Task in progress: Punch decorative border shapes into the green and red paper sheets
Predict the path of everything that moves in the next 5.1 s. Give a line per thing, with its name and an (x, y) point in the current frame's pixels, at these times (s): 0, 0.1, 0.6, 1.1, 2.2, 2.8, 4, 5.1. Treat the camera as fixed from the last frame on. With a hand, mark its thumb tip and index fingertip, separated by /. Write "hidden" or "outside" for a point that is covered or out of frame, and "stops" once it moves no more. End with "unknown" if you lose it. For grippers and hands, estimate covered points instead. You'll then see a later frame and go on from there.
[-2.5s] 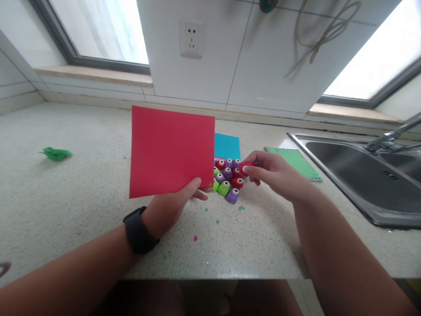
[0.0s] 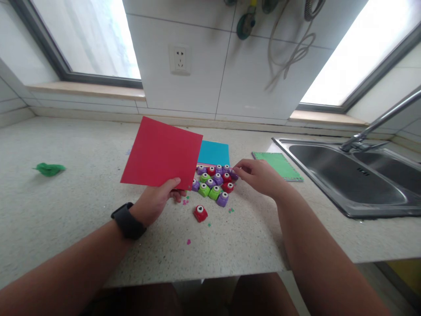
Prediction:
red paper sheet: (164, 155) (163, 156) (164, 155) (164, 155) (163, 158) (153, 166) (169, 164) (170, 161)
green craft punch: (214, 192) (214, 192) (214, 192) (215, 193) (214, 170) (214, 179) (208, 184) (203, 188)
left hand: (181, 178)/(184, 187) (181, 178)/(184, 187) (181, 178)/(184, 188) (180, 178)/(184, 190) (186, 180)/(183, 202) (185, 180)/(185, 202) (193, 188)/(189, 202) (193, 187)/(190, 201)
right hand: (234, 169)/(234, 175) (233, 170)/(233, 175) (229, 173)/(230, 178) (218, 187)/(222, 186) (213, 178)/(217, 161) (208, 192)/(216, 175) (205, 184)/(202, 185) (200, 188)/(202, 195)

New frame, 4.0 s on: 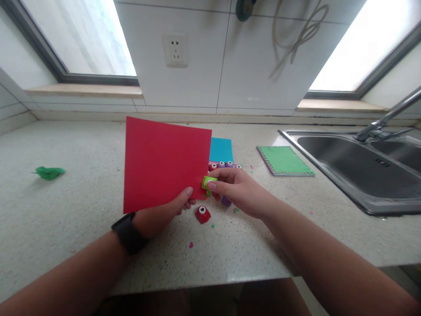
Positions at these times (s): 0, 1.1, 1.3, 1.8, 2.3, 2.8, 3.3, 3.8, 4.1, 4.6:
red paper sheet: (167, 163) (168, 160) (169, 160) (169, 159) (169, 158) (169, 157) (168, 158) (164, 160) (162, 157) (164, 154)
green craft punch: (209, 183) (204, 188) (204, 189) (203, 189) (203, 189) (204, 189) (204, 190) (205, 187) (224, 169) (236, 172)
right hand: (205, 185)/(203, 185) (200, 189)/(202, 196) (200, 190)/(201, 195) (199, 192)/(201, 196) (199, 193)/(199, 196) (198, 192)/(198, 196) (196, 191)/(204, 198) (200, 189)/(203, 191) (221, 166)/(223, 172) (233, 173)/(234, 177)

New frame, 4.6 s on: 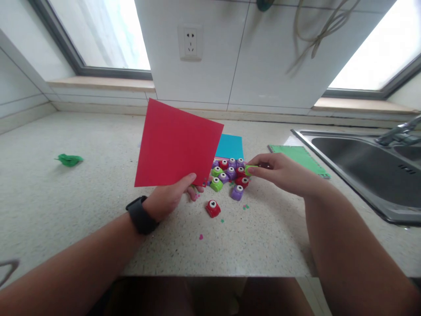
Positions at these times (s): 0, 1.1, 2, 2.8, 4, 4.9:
red paper sheet: (178, 147) (175, 148) (173, 147) (168, 146) (171, 157) (178, 156)
green craft punch: (249, 169) (227, 203) stops
purple craft punch: hidden (208, 180) (208, 180) (205, 179) (242, 153) (227, 163)
left hand: (194, 171)/(195, 199) (193, 171)/(199, 184) (192, 170)/(197, 185) (189, 167)/(193, 183) (199, 173)/(194, 191) (201, 178)/(196, 190)
right hand: (246, 169)/(246, 174) (236, 173)/(234, 183) (239, 189)/(237, 185) (205, 184)/(206, 176) (232, 165)/(242, 149) (220, 168)/(220, 159)

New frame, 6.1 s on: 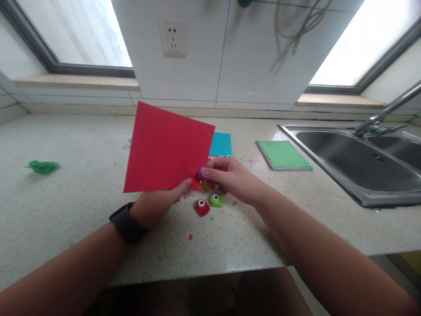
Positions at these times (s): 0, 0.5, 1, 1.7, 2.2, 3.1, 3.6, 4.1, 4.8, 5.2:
purple craft punch: (202, 173) (200, 174) (200, 175) (200, 174) (200, 175) (199, 175) (199, 176) (200, 176) (211, 169) (218, 175)
left hand: (191, 179)/(191, 175) (189, 177)/(189, 175) (188, 177)/(188, 175) (188, 178)/(189, 176) (187, 179)/(190, 173) (186, 182)/(193, 175) (185, 182)/(189, 175) (185, 187)/(192, 182) (190, 179)/(189, 183) (179, 173)/(187, 182)
right hand: (197, 172)/(202, 180) (195, 172)/(202, 181) (195, 173)/(202, 182) (195, 172)/(201, 181) (194, 174)/(202, 182) (194, 175)/(203, 182) (195, 178)/(203, 183) (195, 180)/(204, 184) (204, 166)/(210, 174) (211, 176)/(216, 177)

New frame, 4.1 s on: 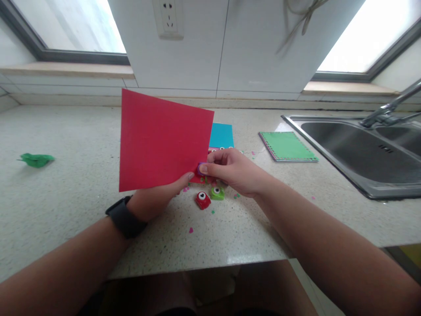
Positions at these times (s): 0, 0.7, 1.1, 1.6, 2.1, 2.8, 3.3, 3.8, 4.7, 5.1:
red paper sheet: (166, 141) (159, 140) (162, 138) (167, 142) (168, 141) (163, 140) (164, 142) (165, 146) (166, 155) (166, 153)
purple craft punch: (201, 169) (212, 160) (219, 167) (219, 180) (219, 183) stops
purple craft punch: hidden hidden hidden (220, 160) (220, 160) (221, 161) (226, 147) (247, 123) (243, 134) (232, 139)
left hand: (185, 179)/(192, 175) (190, 171)/(189, 176) (178, 165)/(186, 175) (179, 170)/(190, 180) (178, 172)/(187, 179) (177, 170)/(185, 177) (181, 163)/(190, 180) (182, 177)/(189, 181) (188, 168)/(193, 183) (189, 166)/(192, 178)
right hand: (195, 171)/(205, 176) (204, 157)/(211, 165) (212, 168)/(217, 169) (214, 181)/(216, 181) (222, 164)/(219, 168) (221, 163)/(217, 158) (228, 144)/(226, 141) (244, 134)/(253, 117) (233, 147)/(240, 127) (224, 151)/(224, 134)

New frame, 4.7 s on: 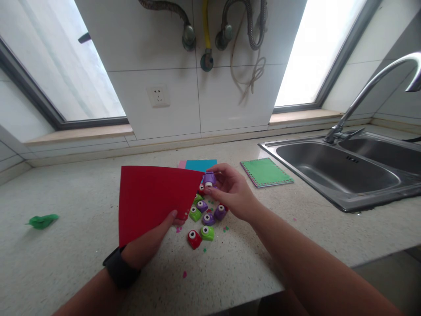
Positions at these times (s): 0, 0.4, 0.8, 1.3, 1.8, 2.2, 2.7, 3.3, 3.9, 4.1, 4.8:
red paper sheet: (158, 200) (157, 199) (159, 196) (165, 193) (164, 188) stops
purple craft punch: (209, 181) (205, 183) (203, 188) (197, 197) (191, 201) (188, 206) (186, 208) stops
left hand: (176, 209)/(183, 223) (177, 208)/(182, 218) (177, 208)/(181, 220) (177, 210)/(179, 219) (177, 212)/(176, 231) (177, 212)/(178, 228) stops
right hand: (204, 191)/(209, 174) (200, 194)/(201, 179) (199, 196)/(199, 182) (193, 201)/(195, 194) (188, 202)/(192, 204) (184, 206)/(190, 213) (180, 209)/(187, 213) (181, 208)/(189, 215) (180, 210)/(189, 217) (180, 211)/(189, 217) (180, 210)/(191, 215)

